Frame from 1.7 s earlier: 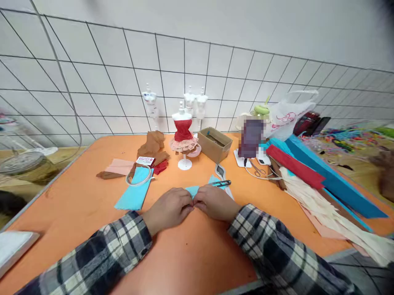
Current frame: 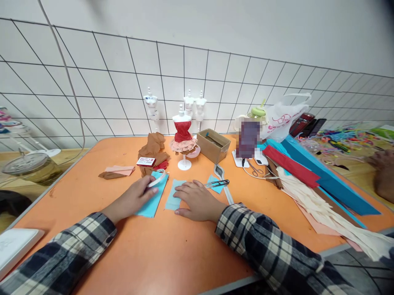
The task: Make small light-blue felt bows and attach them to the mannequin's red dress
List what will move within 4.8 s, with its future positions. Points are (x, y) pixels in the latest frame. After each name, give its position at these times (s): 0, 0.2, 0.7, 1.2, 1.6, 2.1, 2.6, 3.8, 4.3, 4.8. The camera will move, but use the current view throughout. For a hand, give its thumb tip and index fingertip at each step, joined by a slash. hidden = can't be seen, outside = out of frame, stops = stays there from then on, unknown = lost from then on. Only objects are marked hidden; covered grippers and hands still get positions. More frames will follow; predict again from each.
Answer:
small light-blue felt piece: (175, 195) (172, 195) (174, 193) (163, 185) stops
white tape roll: (156, 180) (157, 181) (160, 176) (144, 165) (165, 186) (168, 191) (166, 189) (148, 172) stops
large folded light-blue sheet: (153, 197) (155, 191) (160, 195) (144, 190) stops
short white tape strip: hidden hidden hidden hidden hidden hidden (173, 202) (182, 179) (186, 175) (184, 181)
brown felt scrap: (146, 171) (146, 171) (146, 171) (161, 173) (152, 167) stops
left hand: (159, 189)/(155, 186) (158, 193)/(154, 188) (158, 179)/(160, 179) (145, 180)/(147, 178) (164, 201)/(168, 199) (167, 204)/(171, 202) (167, 197)/(170, 196) (149, 180)/(150, 171) (185, 182)/(186, 185) (180, 181)/(182, 180)
right hand: (176, 214)/(175, 198) (172, 211)/(173, 196) (172, 207)/(172, 190) (185, 194)/(179, 186) (181, 197)/(179, 182) (177, 200)/(179, 196) (177, 207)/(183, 208) (190, 187)/(184, 184) (192, 183)/(187, 181) (191, 184)/(187, 184)

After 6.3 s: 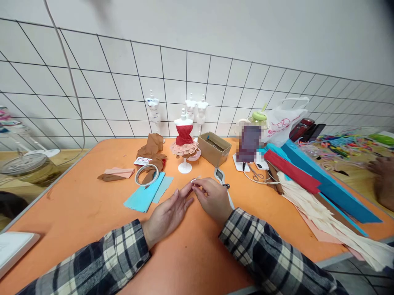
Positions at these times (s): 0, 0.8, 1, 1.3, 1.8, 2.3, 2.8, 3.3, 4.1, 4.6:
short white tape strip: (193, 181) (196, 186) (195, 184) (194, 186) (196, 186) (189, 190) (187, 193) (187, 196) (183, 183) (187, 183)
left hand: (179, 189)/(196, 183) (190, 201)/(195, 186) (187, 198)/(194, 185) (197, 209)/(194, 185) (195, 205)/(198, 188) (190, 192)/(195, 192) (187, 192)/(192, 193) (187, 197)/(191, 202) (174, 184)/(177, 181) (177, 182)/(188, 183)
right hand: (196, 187)/(192, 184) (198, 187)/(196, 188) (198, 185)/(195, 186) (196, 190)/(195, 190) (199, 190)/(196, 192) (194, 191)/(191, 192) (190, 196)/(187, 193) (191, 195)/(189, 196) (200, 195)/(197, 195) (194, 193)/(188, 187)

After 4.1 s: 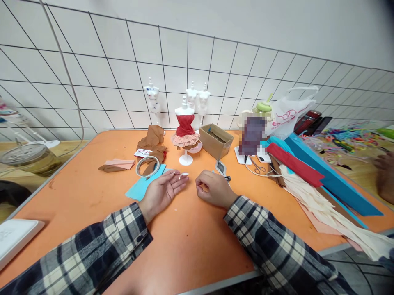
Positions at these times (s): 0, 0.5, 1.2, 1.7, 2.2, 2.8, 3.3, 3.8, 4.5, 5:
short white tape strip: (184, 175) (188, 174) hidden hidden hidden (199, 178) hidden hidden hidden hidden
black thread snips: (227, 178) (227, 178) (227, 178) (227, 178) (227, 178) (219, 178) (215, 178) stops
left hand: (175, 175)/(178, 173) (178, 174)/(188, 175) (180, 176)/(181, 172) (181, 179)/(183, 170) (184, 183)/(188, 170) (194, 202)/(199, 178) (196, 201)/(198, 176) (210, 204)/(213, 202) (211, 203)/(209, 199) (207, 194)/(208, 192)
right hand: (201, 186)/(198, 187) (195, 184)/(189, 178) (224, 141)/(221, 138) (223, 136)/(221, 133) (213, 168)/(208, 163) (201, 179)/(201, 181) (218, 177)/(215, 180) (217, 186)/(211, 180) (220, 182)/(214, 178) (220, 182)/(213, 179)

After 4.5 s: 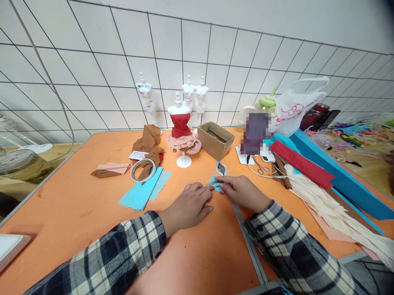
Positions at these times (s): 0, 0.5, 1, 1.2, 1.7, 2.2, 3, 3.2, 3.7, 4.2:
left hand: (212, 209)/(209, 204) (207, 200)/(208, 198) (205, 196)/(209, 191) (205, 196)/(202, 197) (205, 197)/(204, 196) (203, 198)/(206, 195) (202, 202)/(205, 200) (202, 201)/(205, 199) (201, 193)/(204, 187) (206, 197)/(210, 189)
right hand: (221, 186)/(215, 181) (221, 185)/(214, 182) (219, 187)/(211, 182) (216, 189)/(207, 186) (216, 187)/(210, 185) (215, 187)/(209, 185) (221, 189)/(209, 187) (220, 188)/(208, 189) stops

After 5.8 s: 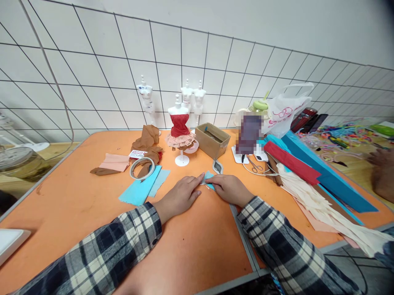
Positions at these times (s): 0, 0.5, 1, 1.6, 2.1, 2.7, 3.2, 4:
small light-blue felt piece: (159, 183) (159, 183) (152, 182) (180, 187) (186, 189) (179, 189) (178, 191) (171, 186)
black thread snips: (207, 181) (211, 176) (214, 177) stops
left hand: (199, 191)/(206, 174) (159, 184)/(164, 180) (147, 186)/(148, 174) (169, 208)/(176, 205) (179, 205)/(187, 200) (175, 193)/(180, 191) (176, 191)/(179, 190) (173, 193)/(175, 191)
right hand: (216, 184)/(204, 181) (218, 179)/(208, 176) (154, 204)/(149, 187) (191, 194)/(185, 195) (196, 192)/(190, 198) (173, 216)/(173, 216) (218, 140)/(217, 144) (178, 205)/(178, 205)

